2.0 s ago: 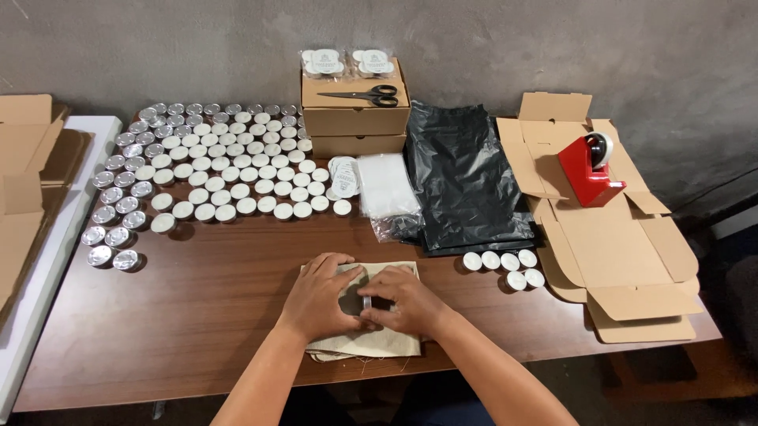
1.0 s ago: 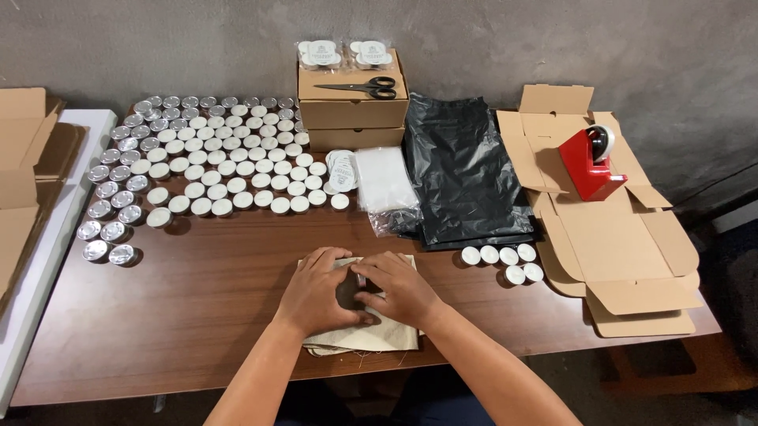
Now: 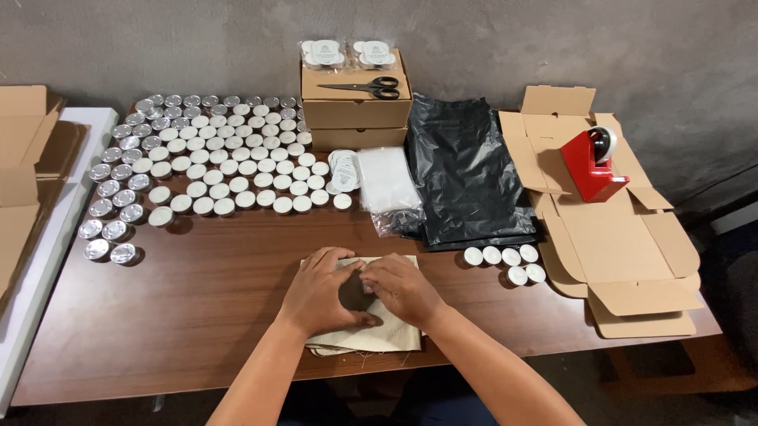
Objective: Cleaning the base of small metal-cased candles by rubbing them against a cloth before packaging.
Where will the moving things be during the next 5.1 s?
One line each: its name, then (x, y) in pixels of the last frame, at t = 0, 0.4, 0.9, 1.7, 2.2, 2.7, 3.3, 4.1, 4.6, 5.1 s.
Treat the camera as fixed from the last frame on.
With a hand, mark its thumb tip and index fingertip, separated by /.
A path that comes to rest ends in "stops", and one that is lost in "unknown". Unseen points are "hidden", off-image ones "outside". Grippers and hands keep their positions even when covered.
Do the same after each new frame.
white tealight candle in metal case: (366, 285) (364, 303) (364, 304) (367, 291) (364, 289) (366, 297) (365, 299) (368, 290) (369, 282) (365, 294)
right hand: (365, 284)/(361, 279) (360, 311)/(359, 294) (357, 315)/(360, 295) (363, 289)/(358, 284) (361, 297)/(355, 271) (360, 307)/(361, 289) (359, 307)/(359, 293) (365, 287)/(360, 281) (365, 285)/(361, 274) (361, 299)/(356, 283)

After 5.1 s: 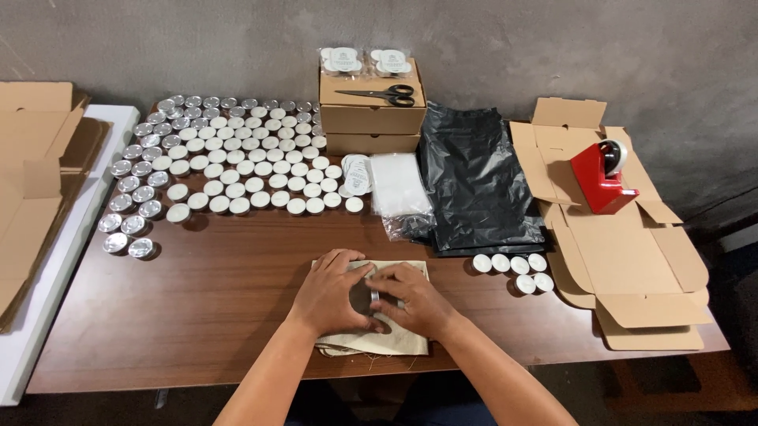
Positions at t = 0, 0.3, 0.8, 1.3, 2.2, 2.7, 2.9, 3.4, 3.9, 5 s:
white tealight candle in metal case: (374, 296) (376, 292) (375, 287) (376, 294) (378, 290) (371, 302) (376, 304) (399, 282) (390, 289) (389, 292)
right hand: (371, 301)/(366, 285) (368, 302)/(368, 283) (369, 291)/(369, 278) (373, 290)/(372, 286) (373, 296)/(373, 282) (365, 311)/(364, 296) (369, 310)/(367, 295) (393, 294)/(389, 277) (379, 294)/(382, 287) (382, 297)/(380, 286)

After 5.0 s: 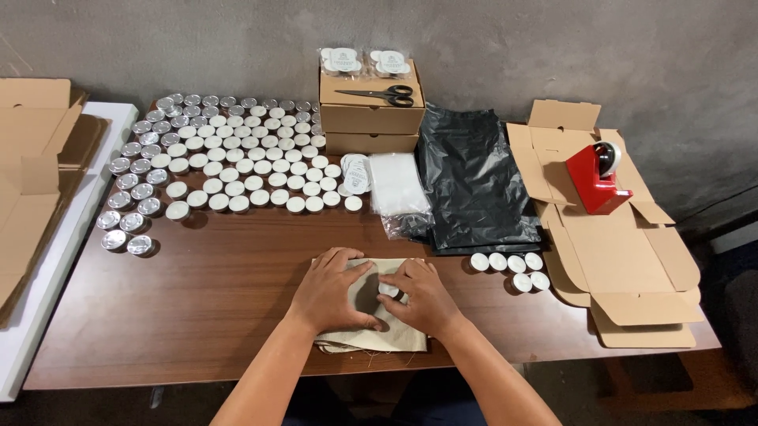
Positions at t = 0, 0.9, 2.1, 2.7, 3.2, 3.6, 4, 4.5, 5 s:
white tealight candle in metal case: (388, 289) (505, 299) hidden (501, 279) stops
white tealight candle in metal case: (295, 205) (295, 205) (340, 267) (372, 291) (389, 271) (392, 273) (392, 276) (405, 264) (369, 287)
left hand: (385, 331)/(371, 268) (384, 330)/(368, 268) (357, 274)/(347, 259) (387, 345)/(349, 261) (387, 351)/(349, 261) stops
right hand: (381, 294)/(380, 283) (492, 292)/(498, 277) (464, 290)/(464, 281) (366, 305)/(365, 280) (381, 282)/(380, 259) (381, 283)/(381, 262) (381, 285)/(380, 265) (395, 272)/(397, 253) (367, 295)/(366, 277)

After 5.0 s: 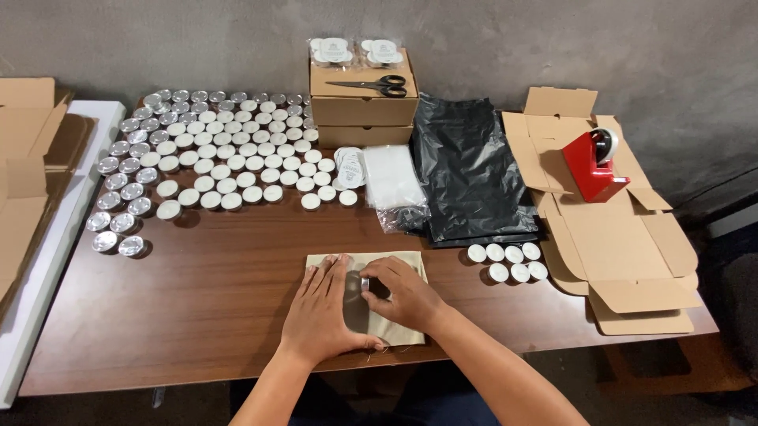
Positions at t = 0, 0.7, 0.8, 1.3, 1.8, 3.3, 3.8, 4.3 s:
white tealight candle in metal case: (365, 285) (366, 271) (364, 280) (366, 276) (367, 280) (365, 302) (362, 277) (362, 279)
right hand: (364, 292)/(362, 275) (365, 281)/(365, 259) (360, 292)/(357, 271) (360, 287)/(360, 265) (365, 280)/(364, 273) (360, 319)/(358, 295) (360, 289)/(358, 265) (361, 282)/(356, 276)

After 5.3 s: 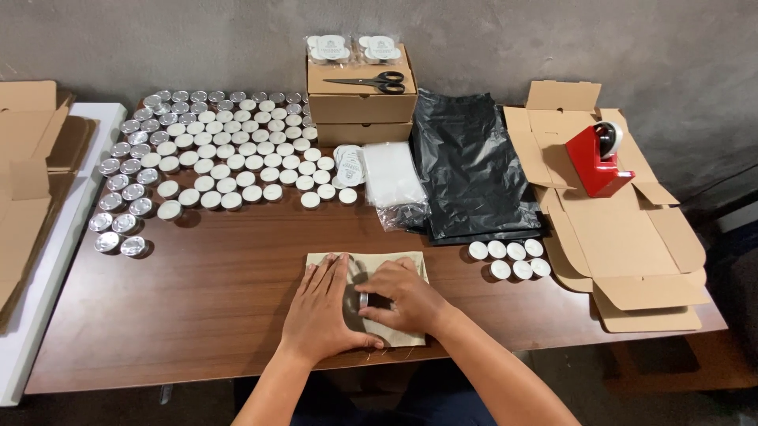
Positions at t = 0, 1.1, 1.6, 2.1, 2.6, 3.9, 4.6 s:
white tealight candle in metal case: (364, 301) (372, 292) (387, 278) (394, 272) (355, 282) (364, 286) (365, 297)
right hand: (360, 315)/(355, 291) (366, 304)/(360, 285) (378, 286)/(378, 266) (385, 280)/(382, 260) (355, 294)/(356, 276) (358, 299)/(355, 275) (360, 310)/(357, 290)

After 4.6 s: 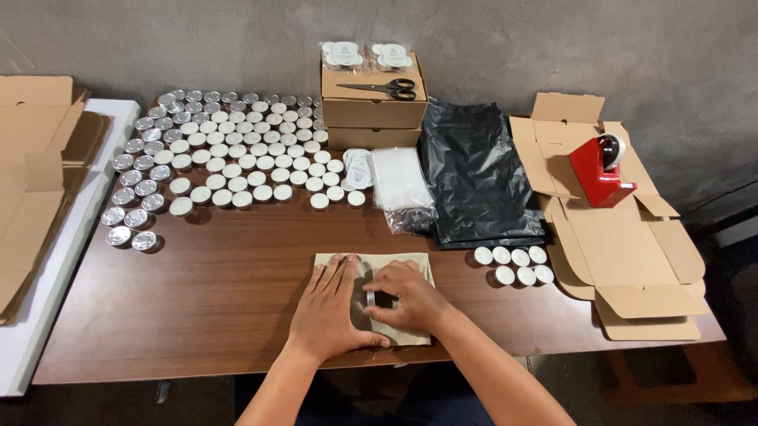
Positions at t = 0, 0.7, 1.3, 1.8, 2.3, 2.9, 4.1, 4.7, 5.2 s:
white tealight candle in metal case: (371, 298) (372, 283) (367, 283) (368, 297) (371, 299) (370, 297) (371, 297) (370, 295) (368, 285)
right hand: (366, 311)/(363, 291) (369, 293)/(365, 264) (364, 298)/(364, 266) (364, 309)/(360, 289) (363, 315)/(362, 294) (365, 312)/(365, 294) (365, 308)/(363, 291) (365, 307)/(365, 290) (365, 295)/(360, 270)

